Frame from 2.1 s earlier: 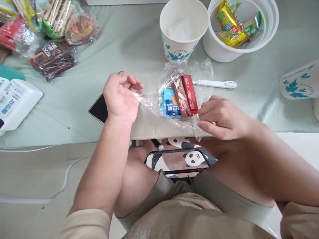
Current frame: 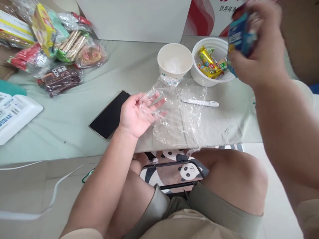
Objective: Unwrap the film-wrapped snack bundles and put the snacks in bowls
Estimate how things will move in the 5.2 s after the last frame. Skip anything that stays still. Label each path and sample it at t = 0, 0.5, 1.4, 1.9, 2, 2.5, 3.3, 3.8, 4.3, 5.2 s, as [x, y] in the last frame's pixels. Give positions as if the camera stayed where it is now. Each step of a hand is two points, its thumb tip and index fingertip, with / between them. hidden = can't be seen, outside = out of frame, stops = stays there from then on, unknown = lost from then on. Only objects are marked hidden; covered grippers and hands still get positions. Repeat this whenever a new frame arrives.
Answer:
blue and red-brown snack packets: [241, 35] [214, 57] stops
clear plastic film: [175, 113] [174, 132] [189, 118] [182, 117] [181, 111] [187, 88] [197, 94] [194, 111] [183, 102] [197, 99]
left hand: [145, 93]/[142, 106] [155, 116]/[153, 122] [148, 94]/[149, 96] [133, 89]/[135, 97] [123, 84]/[138, 93] [168, 113]/[162, 106] [151, 123]/[153, 118] [166, 116]/[161, 112] [141, 98]/[149, 95] [157, 101]/[147, 99]
right hand: [226, 63]/[242, 11] [188, 129]/[195, 96] [224, 98]/[220, 109] [226, 96]/[223, 105] [228, 97]/[224, 103] [236, 93]/[229, 102] [238, 93]/[238, 99] [223, 94]/[222, 102] [210, 105]/[211, 105] [228, 103]/[243, 89]

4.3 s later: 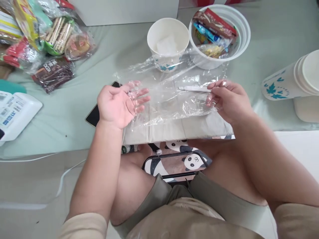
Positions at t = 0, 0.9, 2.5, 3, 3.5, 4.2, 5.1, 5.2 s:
clear plastic film: [177, 90] [190, 85] [173, 93] [166, 83] [170, 89] [170, 127] [178, 105] [178, 105]
left hand: [128, 88]/[138, 85] [146, 90]/[136, 88] [131, 85]/[126, 89] [125, 82]/[116, 62] [138, 90]/[122, 62] [153, 116]/[159, 89] [167, 97]/[166, 99] [171, 107]/[170, 104]
right hand: [209, 91]/[209, 91] [228, 86]/[246, 67] [221, 79]/[224, 75] [204, 94]/[213, 94] [202, 99]/[208, 83] [182, 121]/[177, 97] [183, 95]/[186, 93] [182, 98]/[184, 94]

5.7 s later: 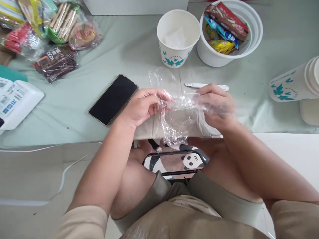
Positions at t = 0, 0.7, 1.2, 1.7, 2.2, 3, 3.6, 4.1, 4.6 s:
clear plastic film: [180, 110] [173, 120] [179, 98] [181, 96] [176, 102] [180, 103] [172, 95] [174, 31] hidden
left hand: [163, 97]/[166, 100] [163, 111]/[170, 91] [170, 103]/[167, 92] [173, 100]/[171, 96] [163, 97]/[155, 92] [178, 110]/[179, 103] [167, 99]/[165, 90] [158, 96]/[154, 98] [119, 88]/[127, 102]
right hand: [191, 106]/[190, 109] [185, 109]/[186, 88] [193, 92]/[194, 88] [188, 99]/[189, 94] [188, 97]/[190, 106] [178, 113]/[176, 107] [172, 99]/[179, 88] [176, 25]/[177, 13] outside

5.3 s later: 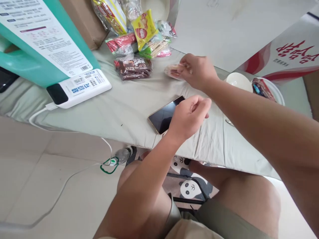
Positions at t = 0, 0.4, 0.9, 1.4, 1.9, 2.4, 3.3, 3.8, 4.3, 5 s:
pink cookie packets: [177, 71] [217, 117] [218, 114] [224, 117] [202, 102] [220, 120] [222, 133] [206, 114] [227, 128] [233, 124]
clear plastic film: [177, 71] [217, 117] [218, 114] [224, 117] [202, 102] [220, 120] [228, 127] [216, 103] [231, 126] [230, 130]
white utility knife: [229, 122] [229, 122] [245, 121] [236, 127] [233, 136] [258, 130] stops
left hand: [211, 99]/[202, 115] [231, 115]/[221, 111] [235, 106]/[227, 107] [236, 109]/[235, 104] [210, 91]/[210, 92] [232, 110]/[231, 108] [241, 124]/[234, 127] [214, 100]/[220, 107] [237, 131]/[233, 118] [229, 109]/[224, 116]
right hand: [184, 73]/[182, 67] [229, 123]/[224, 119] [246, 127]/[245, 126] [240, 126]/[229, 132] [234, 137]/[223, 142] [236, 134]/[237, 124] [269, 124]/[262, 126] [236, 142]/[238, 146] [241, 134]/[235, 123] [246, 126]/[237, 123]

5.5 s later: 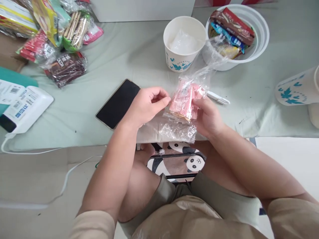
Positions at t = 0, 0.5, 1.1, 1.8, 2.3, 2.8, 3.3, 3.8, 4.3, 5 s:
pink cookie packets: [186, 100] [177, 105] [169, 110] [184, 113] [184, 107] [192, 90] [281, 15] [237, 20] [239, 29] [239, 29]
clear plastic film: [187, 103] [161, 95] [146, 93] [161, 117] [151, 101] [137, 77] [151, 104] [152, 105] [153, 105] [155, 117]
left hand: [172, 99]/[167, 101] [147, 27]/[135, 67] [103, 54]/[104, 65] [162, 106]/[156, 91] [121, 72]/[121, 83] [59, 55]/[73, 70] [122, 70]/[116, 81] [122, 71]/[117, 81] [123, 71]/[117, 81] [133, 82]/[124, 102]
right hand: [190, 100]/[184, 94] [189, 93]/[165, 97] [170, 115]/[167, 106] [189, 118]/[179, 109] [189, 113]/[184, 106] [199, 92]/[194, 89] [260, 51]/[273, 32] [243, 27]/[246, 14] unknown

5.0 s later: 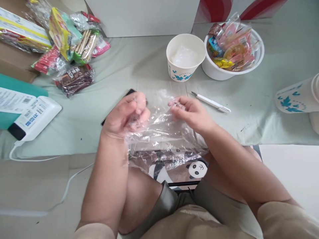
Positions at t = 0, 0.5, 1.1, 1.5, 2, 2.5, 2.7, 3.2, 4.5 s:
clear plastic film: [162, 129] [175, 114] [193, 117] [182, 110] [183, 113] [182, 114] [180, 114] [175, 126] [180, 108]
left hand: [144, 100]/[133, 114] [124, 77]/[128, 87] [142, 80]/[145, 90] [145, 85]/[142, 89] [153, 97]/[134, 83] [142, 98]/[137, 104] [134, 86]/[128, 93] [160, 98]/[150, 105] [168, 101]/[162, 98]

